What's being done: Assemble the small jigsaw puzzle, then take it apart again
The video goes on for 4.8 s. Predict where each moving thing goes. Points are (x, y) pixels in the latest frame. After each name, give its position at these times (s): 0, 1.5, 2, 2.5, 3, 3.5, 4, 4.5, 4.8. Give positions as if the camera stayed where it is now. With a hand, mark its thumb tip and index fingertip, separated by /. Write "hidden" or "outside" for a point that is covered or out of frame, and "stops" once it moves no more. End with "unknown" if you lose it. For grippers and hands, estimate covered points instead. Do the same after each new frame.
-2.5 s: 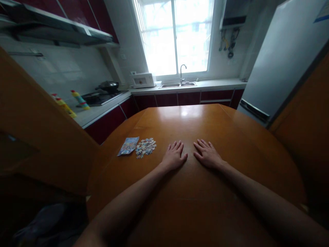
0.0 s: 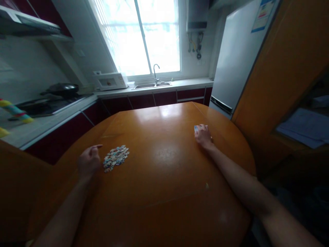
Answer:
pile of jigsaw pieces: (116, 157) (167, 171) (164, 177) stops
right hand: (197, 131)/(198, 126) (177, 149)/(174, 150) (172, 153)/(170, 155) (172, 153)/(172, 156) (176, 153)/(176, 154) (179, 156)/(179, 158) (181, 156)/(180, 158) (186, 163)/(183, 165) (188, 161)/(187, 162)

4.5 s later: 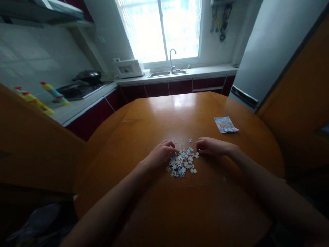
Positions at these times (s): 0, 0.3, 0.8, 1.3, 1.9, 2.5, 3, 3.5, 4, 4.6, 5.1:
left hand: (177, 154)/(180, 154) (175, 153)/(175, 153) (173, 154)/(174, 155) (175, 159)/(173, 159) (171, 150)/(168, 153) (170, 145)/(168, 149) (169, 145)/(168, 149) (169, 145)/(168, 149) (181, 156)/(183, 154) (172, 153)/(170, 154) (165, 157)/(162, 157)
right hand: (202, 153)/(199, 154) (204, 151)/(203, 153) (199, 157)/(200, 158) (194, 155)/(195, 154) (196, 151)/(198, 151) (199, 158)/(200, 159) (198, 148)/(198, 149) (199, 158)/(199, 159) (194, 151)/(195, 153) (186, 160)/(186, 160) (188, 159)/(189, 160)

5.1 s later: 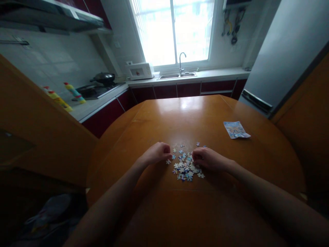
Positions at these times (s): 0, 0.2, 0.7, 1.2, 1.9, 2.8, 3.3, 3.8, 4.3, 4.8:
left hand: (173, 158)/(170, 158) (181, 160)/(181, 159) (171, 153)/(171, 154) (172, 151)/(172, 153) (167, 164)/(169, 164) (175, 168)/(178, 168) (173, 164)/(172, 164) (178, 164)/(178, 166) (166, 146)/(166, 149) (185, 170)/(187, 167)
right hand: (196, 162)/(197, 164) (198, 158)/(198, 160) (211, 144)/(210, 146) (194, 155)/(194, 154) (201, 137)/(200, 140) (190, 162)/(189, 162) (188, 161)/(188, 165) (213, 143)/(214, 146) (214, 152)/(215, 155) (199, 166)/(199, 169)

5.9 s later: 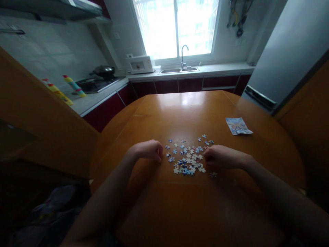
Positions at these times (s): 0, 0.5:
left hand: (158, 161)/(159, 159) (169, 161)/(170, 160)
right hand: (209, 164)/(212, 167) (201, 160)/(204, 162)

